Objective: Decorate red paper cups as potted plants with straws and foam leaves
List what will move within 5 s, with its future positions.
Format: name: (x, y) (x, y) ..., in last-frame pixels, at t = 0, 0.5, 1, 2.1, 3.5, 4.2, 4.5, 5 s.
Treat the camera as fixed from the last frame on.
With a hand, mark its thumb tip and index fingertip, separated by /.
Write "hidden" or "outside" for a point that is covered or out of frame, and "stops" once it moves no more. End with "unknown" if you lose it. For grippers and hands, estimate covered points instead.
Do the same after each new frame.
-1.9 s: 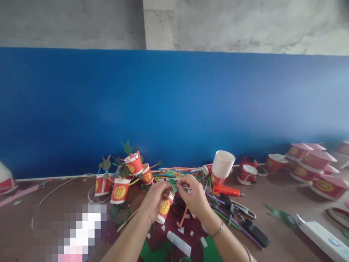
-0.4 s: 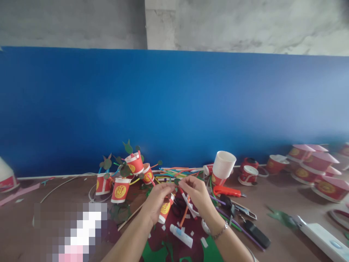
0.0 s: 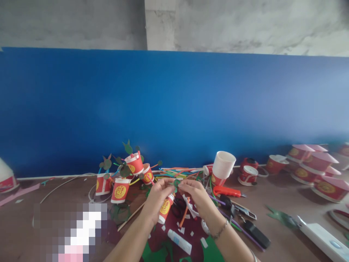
red paper cup with straws and green foam shapes: (166, 208) (165, 209) (164, 208) (174, 200) (178, 207) (174, 212) (173, 210) (172, 205)
left hand: (176, 187)/(175, 181) (175, 188)/(172, 191) (171, 187)/(172, 180) (165, 179)/(167, 177) (177, 191)/(178, 192) (171, 183)/(172, 192) (169, 180)/(171, 188) (169, 181)/(168, 191)
right hand: (178, 184)/(181, 192) (178, 184)/(178, 182) (182, 184)/(185, 189) (182, 193)/(182, 197) (176, 184)/(177, 189) (178, 197)/(175, 201) (176, 196)/(172, 201) (175, 196)/(172, 201)

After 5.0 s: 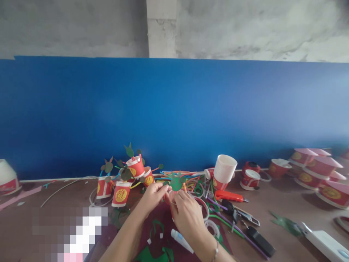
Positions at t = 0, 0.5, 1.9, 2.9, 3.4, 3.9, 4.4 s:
red paper cup with straws and green foam shapes: (173, 209) (172, 208) (169, 210) (172, 210) (176, 218) stops
left hand: (170, 184)/(169, 194) (170, 184)/(167, 191) (166, 182)/(167, 184) (168, 182)/(170, 185) (169, 186)/(170, 191) (168, 188)/(168, 191) (170, 189)/(171, 187)
right hand: (176, 200)/(173, 205) (176, 201)/(171, 205) (170, 202)/(166, 204) (181, 182)/(182, 191) (181, 183)/(181, 191) (181, 185)/(179, 193) (178, 184)/(180, 188)

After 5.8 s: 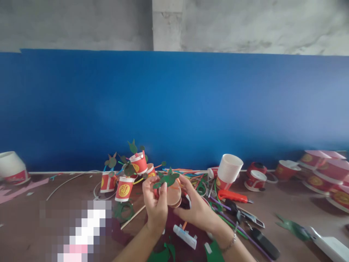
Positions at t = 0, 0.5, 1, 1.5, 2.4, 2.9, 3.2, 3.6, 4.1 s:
red paper cup with straws and green foam shapes: (173, 196) (177, 196) (172, 192) (173, 192) (178, 190) (180, 188) (180, 188) (178, 188) (177, 189)
left hand: (164, 184)/(156, 179) (171, 191)/(165, 181) (162, 184)/(153, 173) (166, 179)/(158, 169) (155, 175)/(158, 177) (164, 173)/(167, 182) (167, 175)/(164, 183) (165, 173)/(165, 171) (166, 173)/(167, 178)
right hand: (178, 209)/(176, 175) (174, 204)/(171, 189) (168, 205)/(169, 184) (170, 204)/(170, 180) (173, 197)/(177, 181) (175, 194)/(179, 180) (175, 195)/(179, 180) (175, 197)/(177, 180) (175, 199)/(176, 179)

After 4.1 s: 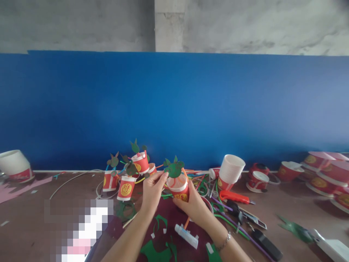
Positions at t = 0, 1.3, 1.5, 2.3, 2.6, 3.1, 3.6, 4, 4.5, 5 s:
red paper cup with straws and green foam shapes: (179, 188) (184, 210) (182, 213) (183, 211) (184, 212) (183, 218) (181, 204) (180, 205) (179, 206) (179, 209)
left hand: (168, 173)/(169, 178) (178, 182)/(177, 187) (174, 180)/(173, 187) (179, 184)/(177, 189) (178, 183)/(178, 187) (179, 186)/(180, 187) (174, 178)/(174, 179) (176, 182)/(177, 183) (175, 181)/(177, 184) (178, 184)/(179, 185)
right hand: (177, 199)/(178, 179) (191, 180)/(191, 184) (191, 181)/(192, 184) (186, 185)/(188, 186) (187, 185)/(188, 189) (188, 185)/(188, 177) (188, 177)/(185, 178) (188, 181)/(185, 178) (190, 183)/(184, 177) (187, 184)/(184, 185)

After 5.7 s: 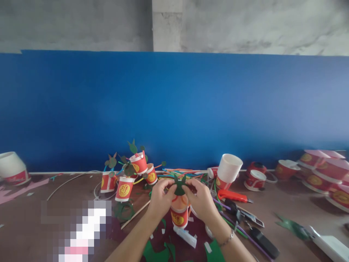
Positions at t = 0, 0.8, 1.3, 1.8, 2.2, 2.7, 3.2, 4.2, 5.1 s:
red paper cup with straws and green foam shapes: (179, 212) (177, 208) (179, 196) (182, 190) (177, 189) (170, 182) stops
left hand: (175, 186)/(177, 185) (175, 184)/(176, 182) (166, 174)/(168, 172) (166, 174)/(167, 171) (181, 184)/(179, 175) (166, 174)/(167, 171) (172, 177)/(169, 172) (176, 182)/(174, 178) (176, 184)/(173, 175)
right hand: (184, 186)/(184, 189) (183, 185)/(181, 185) (175, 204)/(175, 182) (177, 194)/(177, 179) (175, 198)/(175, 176) (174, 193)/(174, 199) (172, 195)/(174, 201) stops

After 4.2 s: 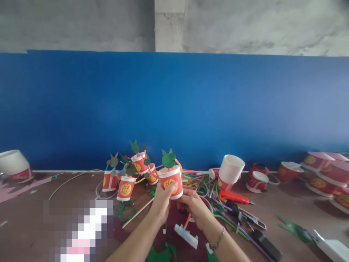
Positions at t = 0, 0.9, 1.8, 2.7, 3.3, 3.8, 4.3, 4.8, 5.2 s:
red paper cup with straws and green foam shapes: (171, 183) (171, 182) (170, 181) (168, 184) (171, 185) (171, 185) (182, 194) (182, 201) (176, 197)
left hand: (178, 183)/(175, 178) (178, 184)/(174, 175) (177, 184)/(173, 170) (173, 181)/(169, 167) (177, 183)/(176, 173) (179, 186)/(176, 171) (194, 201)/(191, 184) (177, 182)/(178, 174) (164, 175)/(169, 172)
right hand: (174, 197)/(175, 201) (173, 195)/(174, 203) (176, 205)/(179, 208) (177, 207)/(179, 209) (173, 199)/(175, 204) (182, 202)/(177, 196) (186, 183)/(186, 187) (187, 180)/(184, 178) (184, 186)/(186, 193)

